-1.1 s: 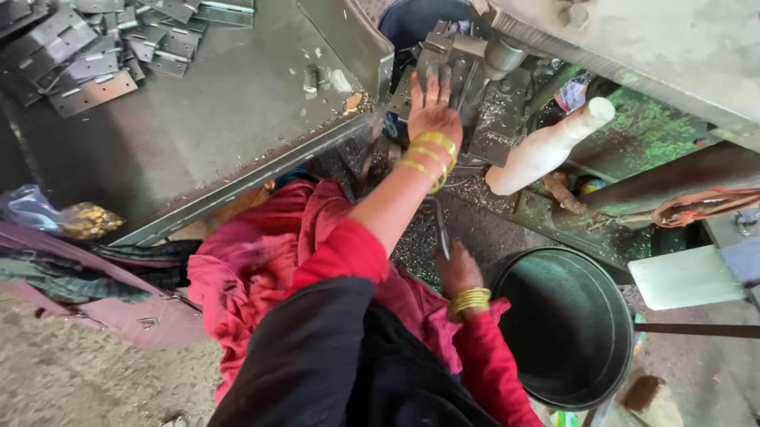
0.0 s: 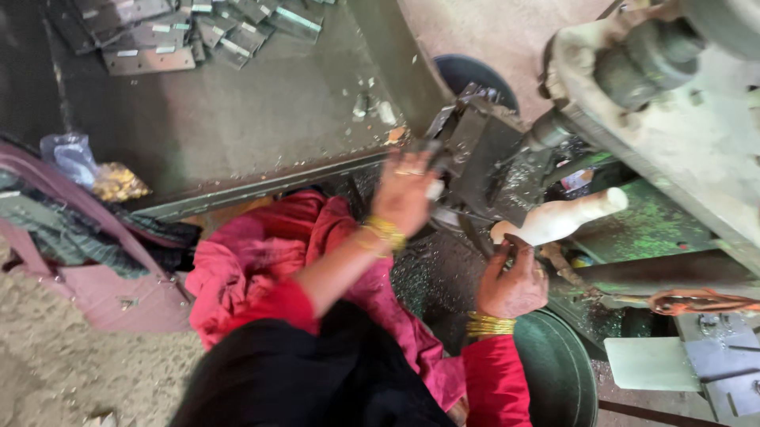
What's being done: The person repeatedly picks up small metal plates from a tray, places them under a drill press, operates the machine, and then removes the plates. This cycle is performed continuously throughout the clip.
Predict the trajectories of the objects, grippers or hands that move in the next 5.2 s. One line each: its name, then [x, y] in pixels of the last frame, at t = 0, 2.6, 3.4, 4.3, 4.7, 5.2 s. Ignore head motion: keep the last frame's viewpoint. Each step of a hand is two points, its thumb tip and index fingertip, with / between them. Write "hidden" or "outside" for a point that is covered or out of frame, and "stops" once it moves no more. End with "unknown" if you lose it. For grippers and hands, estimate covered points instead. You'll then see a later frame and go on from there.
bent metal lever handle: [477, 241] [477, 241] hidden [439, 276] [443, 273] [434, 278]
steel hinge plate: hidden hidden [389, 154] [475, 166] [472, 171] [483, 156]
bunch of steel hinges: [142, 36] [215, 80] [254, 117] stops
left hand: [426, 184]/[427, 163] [239, 95]/[227, 66] [378, 152]/[373, 140] [463, 195]/[460, 180] [461, 189]/[459, 175] [473, 184]/[463, 182]
right hand: [507, 241]/[512, 234] [520, 249]/[522, 247] [469, 258]/[477, 257] [429, 290]/[441, 289] [435, 288]/[445, 296] [425, 289]/[436, 296]

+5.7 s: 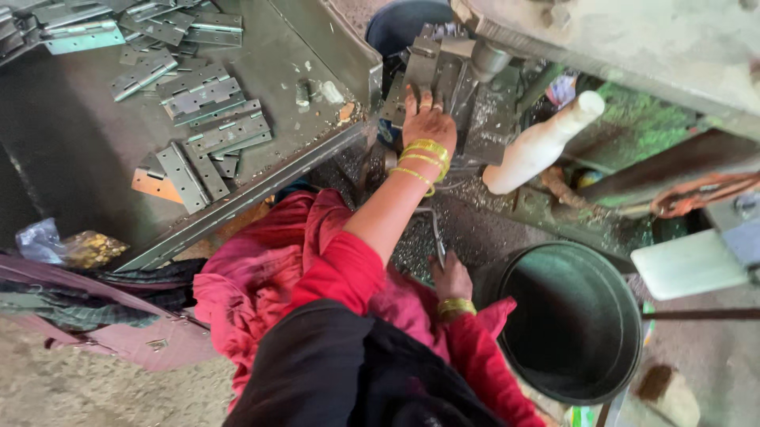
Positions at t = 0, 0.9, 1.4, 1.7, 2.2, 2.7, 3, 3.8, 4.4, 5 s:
bent metal lever handle: [438, 243] [447, 210] [456, 214] [451, 212] [444, 225] [447, 227] [439, 232] [434, 243] [449, 206] [449, 206]
steel hinge plate: [452, 89] [438, 138] [451, 102] [445, 126] [446, 111] [444, 104] [445, 100] [451, 74] hidden hidden
steel hinge plate: [230, 132] [230, 132] [230, 132] [230, 132] [230, 132] [230, 132] [230, 132] [230, 132] [237, 134] [302, 110]
left hand: [444, 126]/[438, 120] [419, 169]/[424, 154] [457, 127]/[456, 129] [429, 165]/[423, 165] [446, 127]/[442, 132] [436, 138]/[429, 142] [436, 129]/[430, 134] [440, 102]/[428, 72] [259, 123]/[261, 120] [294, 126]/[297, 109]
right hand: [432, 253]/[446, 258] [462, 209]/[475, 193] [468, 206]/[479, 196] [445, 219]/[461, 206] [438, 241]/[455, 233] [437, 249]/[452, 250] [431, 250]/[446, 253] [431, 259]/[441, 255] [474, 194]/[486, 183] [458, 189]/[471, 177]

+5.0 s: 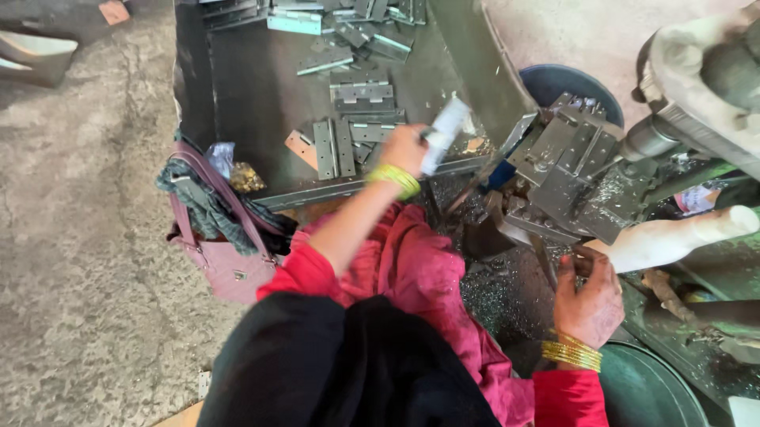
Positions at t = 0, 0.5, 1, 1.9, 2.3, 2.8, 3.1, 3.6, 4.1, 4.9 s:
bent metal lever handle: [545, 263] [539, 274] [534, 284] [520, 289] [521, 288] [522, 289] [529, 288] [504, 298] [504, 298] [545, 277]
steel hinge plate: [443, 134] [568, 249] [569, 191] [575, 170] [570, 171] [568, 188] [565, 187] [575, 176] [573, 162] [573, 198]
left hand: [425, 144]/[432, 131] [560, 271]/[555, 260] [537, 200]/[554, 170] [553, 192]/[544, 193] [547, 192]/[547, 179] [545, 213]/[543, 201] [543, 220]/[546, 205] [543, 209]/[538, 211] [555, 184]/[559, 173] [528, 213]/[544, 199]
right hand: [563, 255]/[580, 249] [546, 283]/[554, 272] [548, 287]/[566, 267] [510, 308]/[526, 309] [511, 305]/[527, 307] [508, 300]/[527, 306] [512, 293]/[540, 289] [492, 307]/[506, 312] [489, 309]/[500, 313] [560, 275]/[592, 263]

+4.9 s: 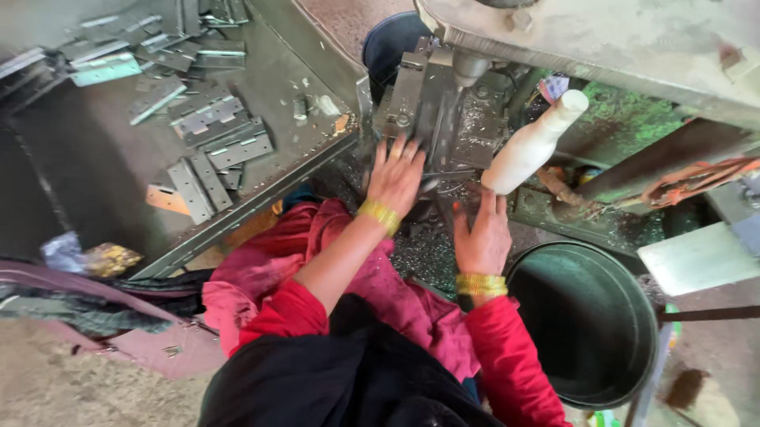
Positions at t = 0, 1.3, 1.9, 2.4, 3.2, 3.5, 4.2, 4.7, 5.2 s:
bent metal lever handle: [449, 217] [443, 236] [439, 243] [439, 243] [439, 245] [447, 230] [445, 219] [445, 197] [445, 197]
steel hinge plate: [437, 136] [432, 113] [433, 126] [432, 114] [430, 76] [427, 71] hidden hidden hidden
steel hinge plate: [240, 151] [240, 151] [240, 151] [240, 151] [240, 151] [240, 151] [240, 151] [251, 126] [320, 125]
left hand: [415, 165]/[424, 146] [443, 133]/[432, 119] [428, 151]/[425, 143] [427, 146]/[422, 146] [433, 115]/[429, 103] [436, 114]/[428, 103] [298, 171]/[295, 161] [245, 119]/[248, 124] [299, 117]/[295, 107]
right hand: [460, 210]/[480, 188] [439, 250]/[455, 240] [433, 256]/[445, 255] [433, 256]/[447, 259] [435, 258]/[449, 258] [440, 246]/[460, 247] [458, 225]/[477, 207] [469, 186]/[477, 183] [462, 191]/[470, 188]

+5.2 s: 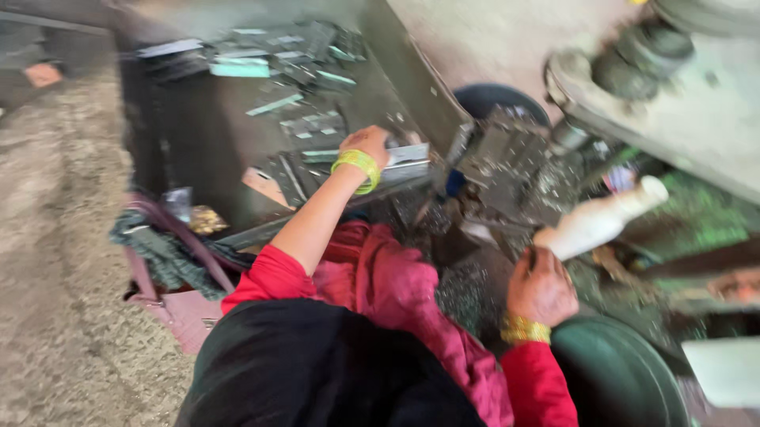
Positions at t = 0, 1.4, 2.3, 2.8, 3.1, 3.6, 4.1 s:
bent metal lever handle: [508, 251] [484, 298] [482, 298] [507, 270] [497, 279] [486, 289] [483, 294]
steel hinge plate: [405, 159] [509, 168] [518, 143] [501, 205] [531, 178] [509, 181] [513, 169]
left hand: [388, 148]/[386, 139] [498, 200]/[497, 193] [510, 184]/[511, 166] [485, 222]/[493, 214] [532, 190]/[529, 175] [503, 199]/[494, 197] [501, 198]/[496, 191]
right hand: [527, 249]/[534, 249] [475, 321]/[492, 316] [472, 320]/[490, 311] [519, 265]/[538, 254] [522, 268]/[539, 257] [480, 303]/[497, 303] [480, 305]/[497, 305]

